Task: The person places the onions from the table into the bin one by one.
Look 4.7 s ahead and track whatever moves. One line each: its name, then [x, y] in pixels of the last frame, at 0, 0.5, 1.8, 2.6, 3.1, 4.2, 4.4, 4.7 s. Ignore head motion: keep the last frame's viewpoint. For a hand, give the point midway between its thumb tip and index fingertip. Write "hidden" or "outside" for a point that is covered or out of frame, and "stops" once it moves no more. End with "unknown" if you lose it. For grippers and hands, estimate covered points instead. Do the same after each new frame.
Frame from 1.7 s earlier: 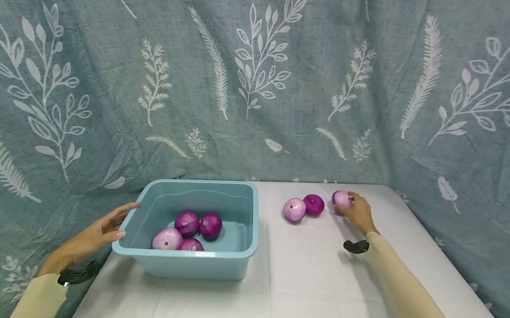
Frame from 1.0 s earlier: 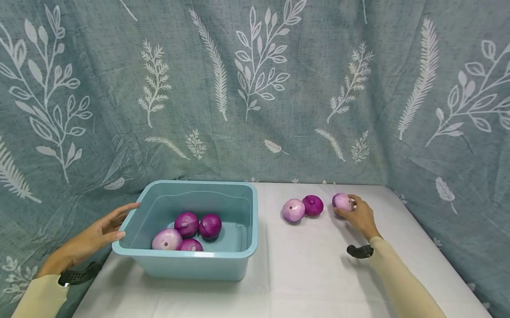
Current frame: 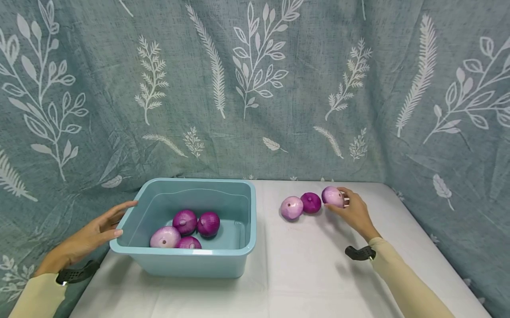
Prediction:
pale purple onion: [332, 197] [322, 196] [291, 195] [267, 198] [258, 198] [232, 245] stops
right hand: [334, 195] [324, 193] [294, 195] [271, 199] [262, 199] [280, 196] [292, 195] [308, 194]

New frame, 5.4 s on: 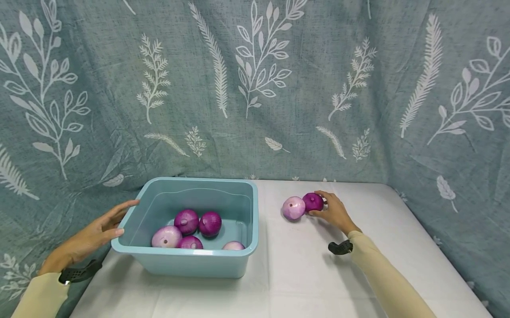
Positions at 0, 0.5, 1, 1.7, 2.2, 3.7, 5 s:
dark purple onion: [313, 203] [316, 202] [320, 202] [322, 199] [319, 197] [286, 196] [245, 208]
right hand: [317, 200] [319, 200] [323, 199] [326, 196] [321, 195] [292, 196] [257, 205]

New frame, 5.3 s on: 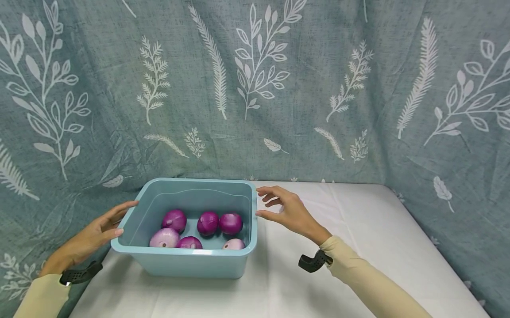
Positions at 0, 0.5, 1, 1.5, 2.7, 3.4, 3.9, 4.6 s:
pale purple onion: [294, 208] [294, 208] [293, 209] [293, 208] [293, 206] [291, 202] [284, 198] [273, 196]
right hand: [263, 202] [290, 198] [299, 204] [299, 204] [298, 204] [296, 200] [290, 196] [279, 194]

